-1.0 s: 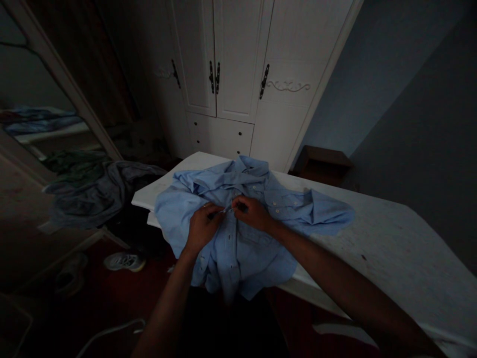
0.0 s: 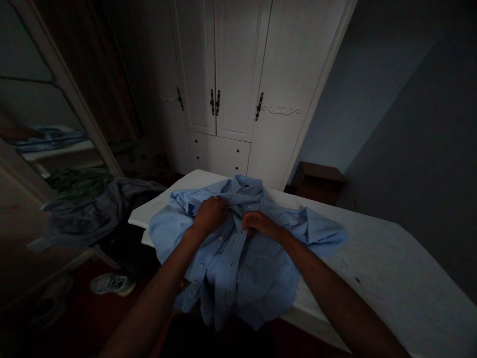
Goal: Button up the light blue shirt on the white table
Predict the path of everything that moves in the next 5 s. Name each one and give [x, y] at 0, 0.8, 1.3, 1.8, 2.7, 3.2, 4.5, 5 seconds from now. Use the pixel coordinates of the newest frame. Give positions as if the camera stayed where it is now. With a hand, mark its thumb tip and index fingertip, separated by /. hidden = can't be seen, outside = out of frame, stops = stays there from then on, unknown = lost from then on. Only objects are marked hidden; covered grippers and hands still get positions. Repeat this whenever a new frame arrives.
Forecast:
left hand: [225, 211]/[228, 208] [212, 181]/[214, 177] [166, 166]/[175, 166] [174, 190]/[157, 182] [233, 222]/[234, 224] stops
right hand: [240, 225]/[243, 229] [243, 215]/[255, 189] [256, 207]/[262, 189] [233, 215]/[235, 216] [237, 220]/[236, 220] [233, 217]/[235, 223] [235, 219]/[229, 217] [237, 220]/[229, 219]

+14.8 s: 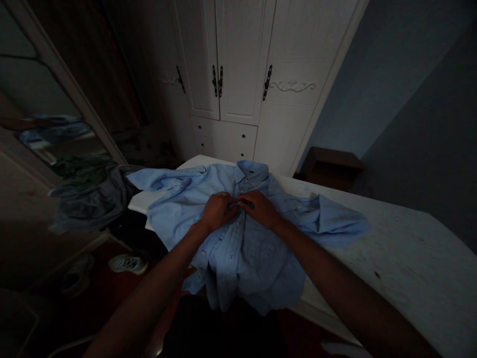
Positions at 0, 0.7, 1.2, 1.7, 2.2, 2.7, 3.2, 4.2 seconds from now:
light blue shirt: [234, 233] [234, 233] [235, 232] [235, 232] [239, 232] [242, 232] [241, 231] [244, 227]
left hand: [236, 206]/[238, 206] [238, 205]/[238, 205] [238, 205]/[237, 206] [235, 201]/[236, 202] [219, 206]/[232, 199] [245, 200]/[248, 196] [244, 198]/[241, 201] [250, 198]/[249, 200]
right hand: [239, 206]/[235, 202] [242, 205]/[238, 203] [238, 202]/[238, 203] [239, 200]/[241, 200] [256, 198]/[257, 199] [247, 202]/[258, 214] [246, 199]/[250, 192] [255, 195]/[252, 197]

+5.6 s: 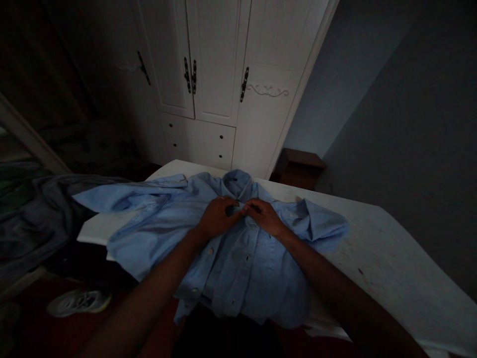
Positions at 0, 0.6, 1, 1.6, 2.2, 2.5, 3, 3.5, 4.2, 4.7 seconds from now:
left hand: [244, 211]/[240, 209] [239, 212]/[240, 212] [239, 211]/[239, 211] [233, 199]/[231, 206] [236, 201]/[238, 207] [232, 191]/[235, 202] [239, 203]/[240, 195] [240, 197]/[235, 199] [242, 195]/[242, 191] [242, 199]/[242, 198]
right hand: [244, 207]/[242, 212] [243, 207]/[241, 212] [242, 206]/[240, 210] [260, 199]/[260, 204] [255, 199]/[257, 207] [256, 197]/[258, 206] [264, 194]/[264, 202] [247, 197]/[250, 200] [245, 196]/[244, 198] [248, 194]/[243, 194]

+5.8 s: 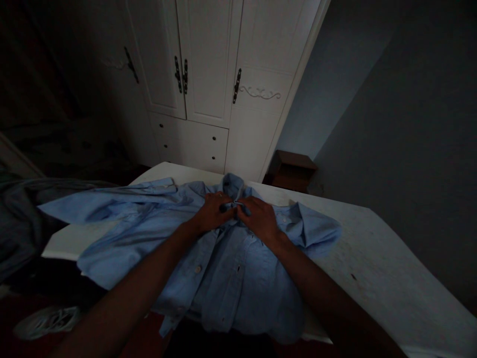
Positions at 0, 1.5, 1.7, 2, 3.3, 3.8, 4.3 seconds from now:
left hand: [237, 208]/[231, 213] [239, 205]/[241, 196] [240, 204]/[243, 197] [241, 209]/[241, 202] [238, 204]/[238, 197] [238, 207]/[239, 203] [239, 207]/[241, 204]
right hand: [238, 206]/[235, 204] [244, 201]/[240, 200] [244, 201]/[241, 200] [243, 204]/[239, 204] [242, 202]/[236, 199] [242, 203]/[234, 200] [245, 199]/[239, 196]

